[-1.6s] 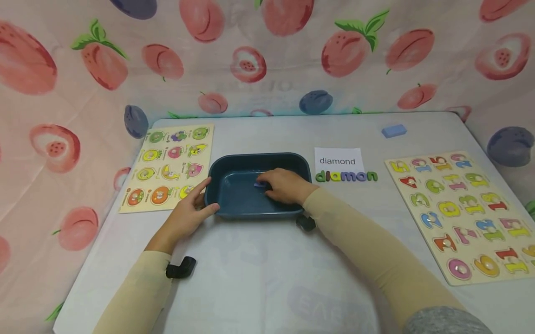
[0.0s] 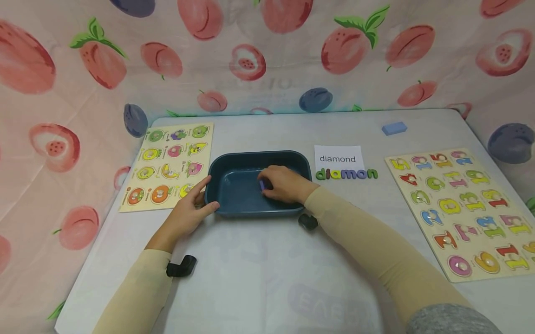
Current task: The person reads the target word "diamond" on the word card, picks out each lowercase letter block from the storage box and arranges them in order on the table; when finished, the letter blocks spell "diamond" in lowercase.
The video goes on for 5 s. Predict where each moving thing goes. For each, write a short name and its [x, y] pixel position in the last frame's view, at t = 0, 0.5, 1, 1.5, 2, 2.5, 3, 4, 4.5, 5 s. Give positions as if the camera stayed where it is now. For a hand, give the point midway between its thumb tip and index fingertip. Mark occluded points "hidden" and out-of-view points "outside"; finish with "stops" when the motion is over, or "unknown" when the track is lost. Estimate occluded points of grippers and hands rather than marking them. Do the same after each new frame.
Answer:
purple lowercase letter d block: [262, 186] [265, 185] [265, 185] [266, 185] [265, 185] [265, 185] [264, 180] [355, 151] [378, 159] [386, 168]
right hand: [262, 186] [264, 184] [263, 185] [265, 184] [266, 184] [266, 183] [267, 177] [356, 151] [380, 157] [387, 167]

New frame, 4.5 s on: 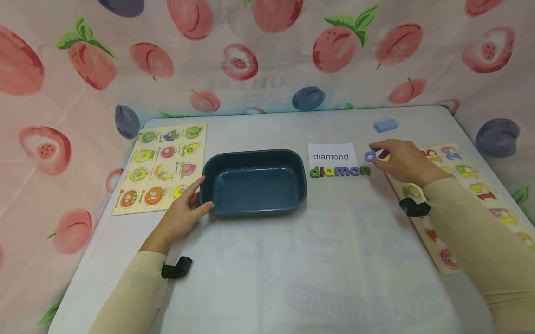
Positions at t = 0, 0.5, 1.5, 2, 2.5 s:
purple lowercase letter d block: [370, 156] [378, 165] [377, 169] stops
right hand: [372, 154] [379, 164] [378, 168] stops

